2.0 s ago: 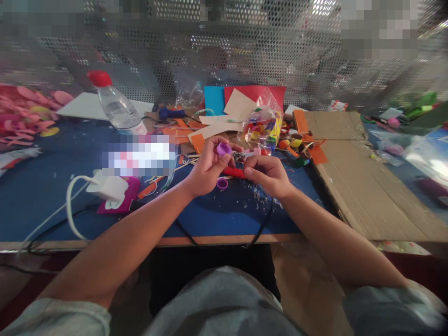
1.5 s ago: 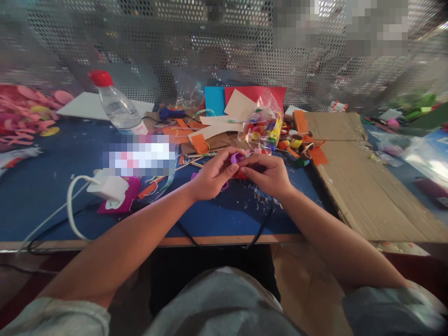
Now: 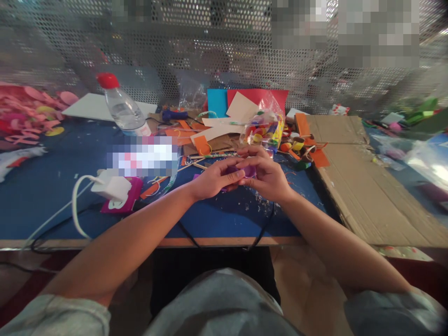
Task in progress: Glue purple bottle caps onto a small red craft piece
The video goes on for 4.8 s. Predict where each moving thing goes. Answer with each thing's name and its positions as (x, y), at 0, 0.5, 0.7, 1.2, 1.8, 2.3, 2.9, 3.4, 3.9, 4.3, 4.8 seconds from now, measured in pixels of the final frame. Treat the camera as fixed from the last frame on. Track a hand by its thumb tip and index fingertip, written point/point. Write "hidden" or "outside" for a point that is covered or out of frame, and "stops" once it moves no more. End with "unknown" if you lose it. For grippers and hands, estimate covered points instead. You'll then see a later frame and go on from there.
purple bottle cap: (248, 172) (242, 174) (242, 175) (243, 169) (243, 171) (244, 172) (243, 172) (244, 169) (243, 168) (240, 164) (231, 149)
purple bottle cap: hidden hidden hidden hidden (229, 169) (228, 168) (228, 170) (229, 167) (229, 167) (228, 165) (221, 155)
left hand: (249, 173)/(247, 172) (247, 172)/(240, 178) (247, 171)/(239, 180) (246, 168)/(240, 174) (248, 170)/(240, 176) (249, 172)/(242, 173) (249, 175)/(239, 175) (248, 171)/(241, 171) (248, 171)/(241, 170) (246, 166)/(241, 164) (236, 155)/(234, 151)
right hand: (237, 184)/(237, 168) (244, 173)/(240, 167) (242, 173)/(243, 168) (242, 170)/(247, 167) (241, 173)/(248, 170) (244, 173)/(247, 168) (241, 176)/(248, 173) (242, 171)/(248, 167) (245, 168)/(248, 169) (244, 168)/(248, 170) (240, 174)/(244, 177)

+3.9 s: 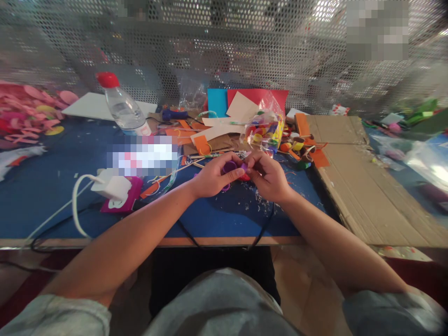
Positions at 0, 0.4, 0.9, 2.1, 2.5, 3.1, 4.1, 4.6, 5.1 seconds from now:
purple bottle cap: (244, 168) (240, 164) (231, 149) (237, 163) (237, 165) (239, 170) (237, 165) (237, 169) (236, 163)
purple bottle cap: (230, 167) (229, 165) (222, 155) (227, 166) stops
left hand: (248, 171)/(241, 170) (246, 166)/(241, 164) (236, 155)/(234, 151) (243, 166)/(235, 167) (245, 170)/(234, 168) (247, 175)/(235, 175) (243, 166)/(236, 172) (244, 171)/(237, 173) (242, 163)/(234, 174)

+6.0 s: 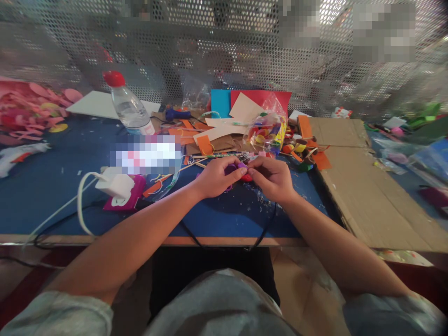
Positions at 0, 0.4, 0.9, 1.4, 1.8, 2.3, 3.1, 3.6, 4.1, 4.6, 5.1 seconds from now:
purple bottle cap: (242, 167) (240, 163) (242, 161) (247, 167) (247, 166) (248, 167) (245, 162) (239, 151) (245, 160) (248, 164) (248, 166)
purple bottle cap: (231, 168) (230, 167) (228, 165) (230, 168) (231, 167) (231, 167) (229, 165) (222, 158) (227, 164) (229, 166) (231, 168)
left hand: (246, 170)/(241, 174) (246, 167)/(241, 172) (242, 166)/(244, 159) (251, 177)/(249, 161) (256, 175)/(250, 162) (253, 174)/(252, 162) (253, 169)/(250, 157) (245, 158)/(243, 146) (250, 168)/(249, 152) (253, 174)/(252, 160) (248, 174)/(254, 161)
right hand: (248, 170)/(247, 174) (248, 165)/(248, 170) (259, 159)/(258, 172) (242, 166)/(251, 165) (246, 164)/(252, 166) (253, 165)/(258, 167) (252, 161)/(256, 165) (256, 165)/(255, 177) (247, 164)/(250, 166) (247, 166)/(252, 167) (245, 165)/(252, 171)

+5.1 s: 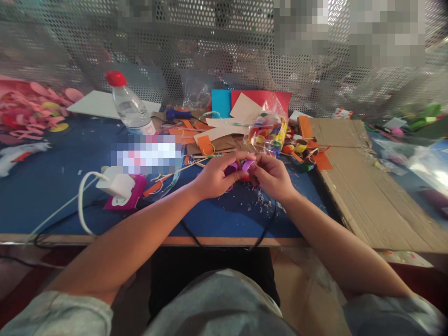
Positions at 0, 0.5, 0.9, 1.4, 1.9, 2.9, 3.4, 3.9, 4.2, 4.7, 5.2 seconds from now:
left hand: (248, 175)/(254, 161) (248, 169)/(251, 154) (250, 173)/(253, 160) (249, 174)/(253, 160) (251, 174)/(252, 158) (250, 168)/(247, 165) (247, 160)/(240, 174) (254, 170)/(249, 178) (256, 175)/(251, 176) (255, 179)/(251, 175) (255, 176)/(250, 172)
right hand: (246, 165)/(253, 172) (256, 157)/(257, 167) (245, 165)/(252, 169) (250, 162)/(255, 167) (250, 163)/(257, 167) (246, 169)/(248, 173) (246, 171)/(246, 170) (251, 175)/(254, 178) (252, 179)/(256, 180) (252, 181)/(256, 182) (251, 178)/(255, 179)

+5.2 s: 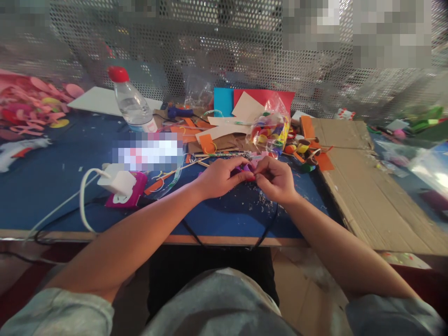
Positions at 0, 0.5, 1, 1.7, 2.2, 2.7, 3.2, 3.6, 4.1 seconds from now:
purple bottle cap: (236, 171) (234, 167) (232, 165) (232, 165) (233, 166) (232, 165) (229, 162) (231, 164) (233, 165)
left hand: (258, 175)/(252, 171) (259, 175)/(248, 161) (258, 175)/(245, 159) (254, 173)/(244, 157) (246, 173)/(245, 161) (252, 172)/(244, 160) (253, 171)/(241, 156) (251, 174)/(243, 160) (251, 175)/(243, 163)
right hand: (254, 177)/(257, 177) (262, 163)/(262, 168) (253, 165)/(254, 163) (254, 164)/(254, 168) (251, 164)/(253, 166) (253, 164)/(256, 170) (257, 163)/(258, 174) (250, 165)/(254, 171) (248, 166)/(253, 174)

